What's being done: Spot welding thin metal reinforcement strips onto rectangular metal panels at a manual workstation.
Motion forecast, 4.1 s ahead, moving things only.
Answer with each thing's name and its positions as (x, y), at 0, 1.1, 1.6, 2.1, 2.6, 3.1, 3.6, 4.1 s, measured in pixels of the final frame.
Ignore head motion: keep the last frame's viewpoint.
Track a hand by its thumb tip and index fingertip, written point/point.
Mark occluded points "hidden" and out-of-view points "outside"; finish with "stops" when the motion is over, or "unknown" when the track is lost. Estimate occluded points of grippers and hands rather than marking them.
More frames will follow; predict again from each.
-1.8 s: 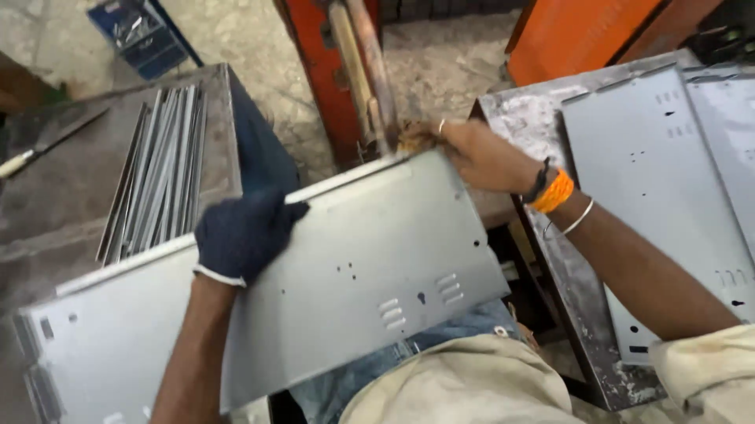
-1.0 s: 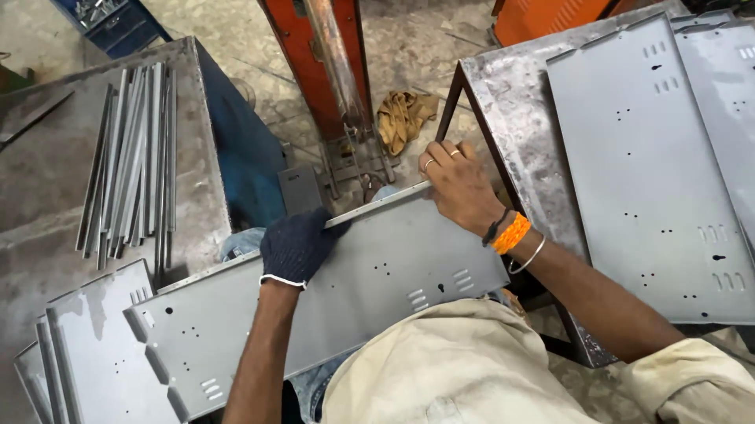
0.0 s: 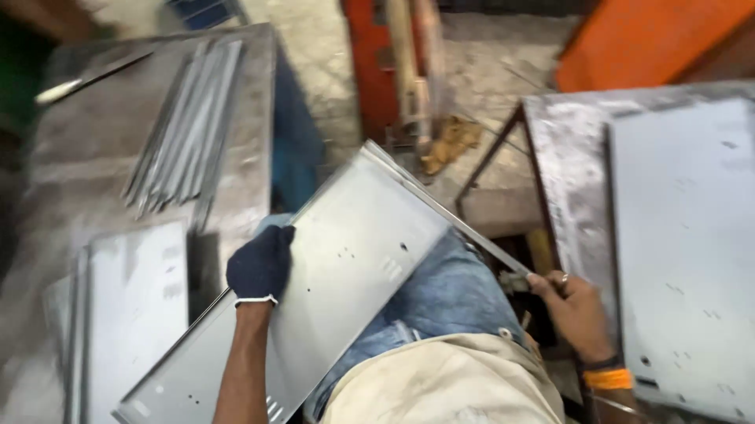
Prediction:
grey louvered metal panel: (301, 300) (126, 306) stops
grey louvered metal panel: (690, 253) (690, 253) (679, 245) (729, 260) (706, 230) (447, 173) (452, 141) (433, 151)
long flat metal guide strip: (478, 238) (548, 263) outside outside outside (560, 142) (612, 104) (452, 78)
left hand: (290, 231)/(280, 243) (531, 271)/(531, 259) (556, 306)/(553, 301) (558, 300)/(554, 300) (591, 231)/(598, 228) (378, 187)/(383, 181) (340, 138)/(314, 82) (318, 124)/(308, 87)
right hand: (533, 279)/(545, 295) (545, 275)/(556, 281) outside outside outside (536, 153)/(524, 151) (642, 121)/(640, 102) (437, 78)/(442, 42)

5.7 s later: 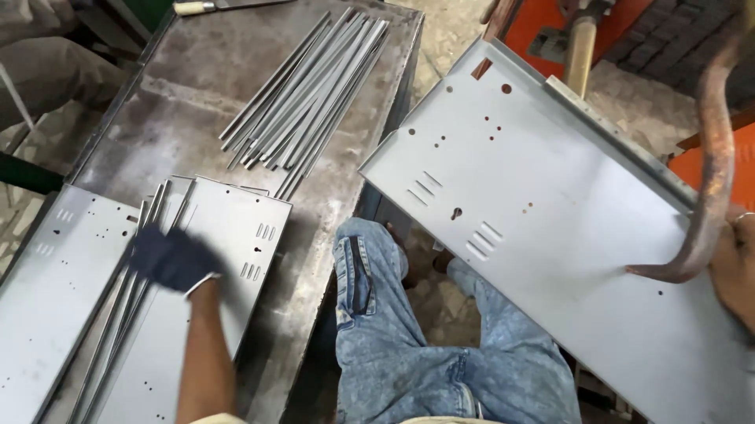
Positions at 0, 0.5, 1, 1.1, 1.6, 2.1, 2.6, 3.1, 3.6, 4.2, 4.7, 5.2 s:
grey louvered metal panel: hidden hidden (588, 228) (585, 225) (585, 234) (616, 285) (605, 287) (645, 306) (644, 307) (644, 307) (641, 317) (640, 313)
long flat metal guide strip: hidden hidden (658, 168) (656, 163) (664, 178) (700, 204) (675, 199) (716, 216) (713, 220) (716, 222) stops
thin metal reinforcement channel strip: hidden hidden (333, 155) (331, 153) (333, 156) (352, 157) (668, 259) (712, 230) (707, 231) (711, 235) stops
left hand: (183, 227)/(162, 231) (333, 175)/(308, 150) (323, 179)/(324, 182) (321, 177)/(322, 181) (329, 166)/(331, 176) (201, 195)/(220, 182) (485, 223)/(476, 210) (515, 178)/(497, 178) (520, 174)/(507, 163) (509, 168)/(493, 160) stops

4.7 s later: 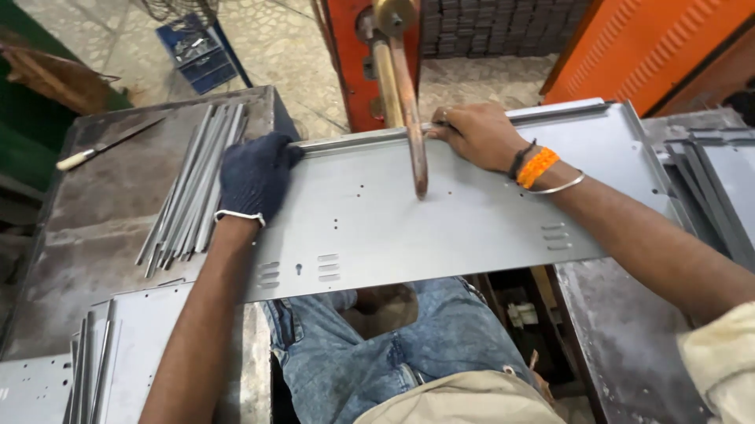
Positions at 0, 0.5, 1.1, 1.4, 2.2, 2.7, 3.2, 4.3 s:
grey louvered metal panel: (446, 206) (445, 204) (435, 203) (438, 201) (440, 201) (440, 203) (442, 205) (459, 263)
long flat metal guide strip: (448, 125) (448, 122) (434, 120) (432, 122) (430, 121) (431, 123) (437, 126) (457, 175)
thin metal reinforcement channel strip: (449, 133) (450, 131) (437, 130) (434, 132) (432, 132) (433, 133) (439, 134) (458, 182)
left hand: (298, 148)/(288, 147) (299, 148)/(287, 147) (248, 157)/(258, 148) (254, 159)/(261, 149) (249, 149)/(246, 117) (252, 152)/(262, 132) (283, 155)/(278, 149) (300, 200)/(289, 197)
right hand: (432, 131)/(439, 123) (432, 130)/(441, 121) (437, 129)/(444, 121) (439, 130)/(449, 124) (427, 133)/(455, 129) (430, 135)/(453, 129) (435, 136)/(452, 132) (462, 183)/(485, 180)

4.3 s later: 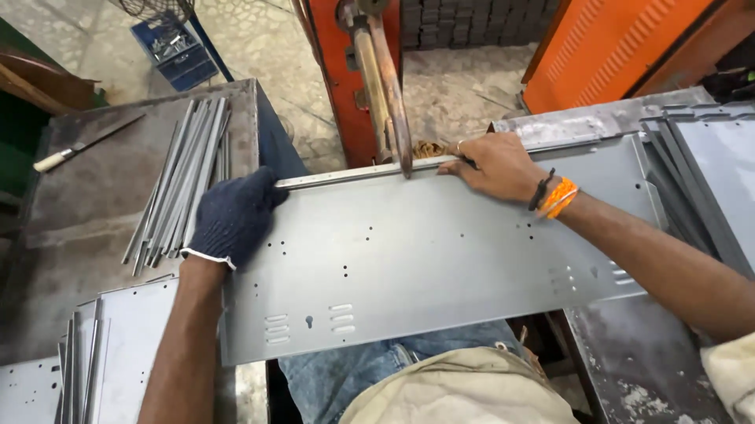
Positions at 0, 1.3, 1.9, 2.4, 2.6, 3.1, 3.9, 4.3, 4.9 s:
grey louvered metal panel: (442, 247) (445, 248) (445, 248) (431, 226) (431, 215) (439, 214) (442, 210) (440, 214) (442, 201)
long flat metal guide strip: (436, 160) (449, 159) (445, 160) (432, 139) (431, 130) (433, 132) (433, 129) (433, 130) (428, 120)
thin metal reinforcement channel strip: (438, 167) (450, 167) (446, 169) (433, 147) (433, 138) (485, 118) (570, 134) (619, 122) (432, 169)
left hand: (281, 192)/(270, 189) (285, 188)/(278, 181) (284, 194)/(275, 185) (276, 170)/(271, 163) (277, 161)/(271, 155) (276, 166)/(274, 171) (278, 166)/(275, 166) (278, 166)/(274, 166) (275, 161)/(276, 159)
right hand: (442, 169)/(465, 164) (461, 167)/(461, 159) (472, 166)/(468, 161) (453, 139)/(455, 131) (451, 133)/(453, 121) (517, 98)/(512, 105) (600, 143)/(598, 127) (625, 164)/(620, 148) (437, 166)/(423, 177)

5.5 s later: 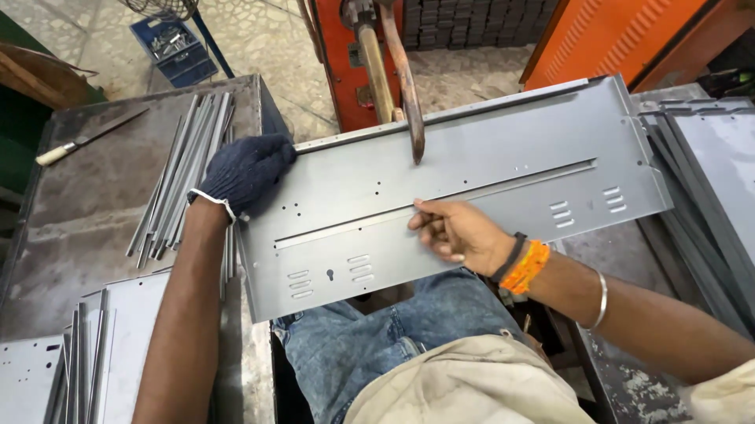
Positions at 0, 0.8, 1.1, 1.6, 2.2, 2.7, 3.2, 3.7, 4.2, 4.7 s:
grey louvered metal panel: (448, 194) (450, 204) (448, 206) (444, 208) (446, 206) (444, 208) (443, 212) (446, 238) (451, 243) (509, 247)
long flat metal guide strip: (440, 114) (441, 121) (439, 122) (436, 122) (425, 125) (425, 127) (431, 127) (438, 155) (443, 156) (500, 158)
thin metal reinforcement channel strip: (436, 205) (601, 146) (549, 131) (435, 129) (427, 133) (428, 136) (432, 135) (438, 162) (445, 163) (501, 165)
left hand: (287, 153)/(286, 147) (287, 161)/(285, 157) (286, 161)/(282, 157) (279, 159)/(279, 167) (240, 178)/(256, 128) (270, 157)/(270, 137) (271, 161)/(272, 152) (281, 190)/(276, 182) (290, 186)/(284, 181) (345, 189)/(335, 189)
right hand: (420, 204)/(415, 224) (645, 127)/(639, 134) (579, 116)/(573, 119) (446, 127)/(447, 108) (471, 130)/(433, 113) (471, 137)/(433, 116) (457, 130)/(473, 127) (461, 158)/(481, 155) (468, 158)/(479, 148) (511, 173)/(536, 161)

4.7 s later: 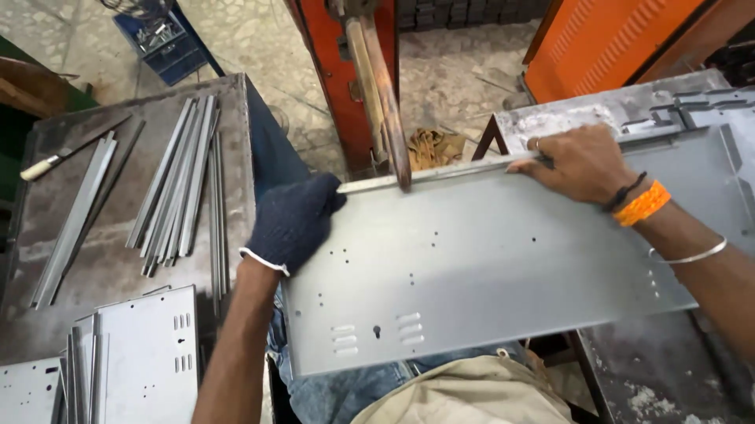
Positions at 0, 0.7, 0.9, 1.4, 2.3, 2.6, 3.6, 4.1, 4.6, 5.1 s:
grey louvered metal panel: (513, 253) (567, 231) (569, 223) (432, 253) (351, 281) (355, 271) (285, 301) (267, 312) (277, 306) (328, 329)
long flat metal guide strip: (501, 160) (552, 145) (554, 135) (424, 163) (339, 186) (339, 181) (259, 203) (244, 212) (249, 216) (308, 252)
thin metal reinforcement channel strip: (503, 167) (553, 152) (555, 142) (425, 170) (340, 193) (340, 188) (261, 212) (245, 220) (251, 224) (310, 260)
left hand: (340, 200)/(330, 199) (357, 155)/(355, 111) (350, 158)/(356, 111) (270, 200)/(265, 196) (371, 189)/(366, 181) (382, 191)/(364, 187) (309, 203)/(289, 207) (296, 212)/(272, 216) (302, 216)/(279, 221) (362, 249)/(338, 253)
right hand: (513, 174)/(539, 159) (562, 152)/(587, 132) (565, 151)/(592, 127) (467, 166)/(474, 146) (437, 175)/(446, 168) (437, 177)/(451, 170) (457, 169)/(443, 156) (450, 178)/(441, 168) (443, 181)/(428, 163) (466, 248)/(465, 213)

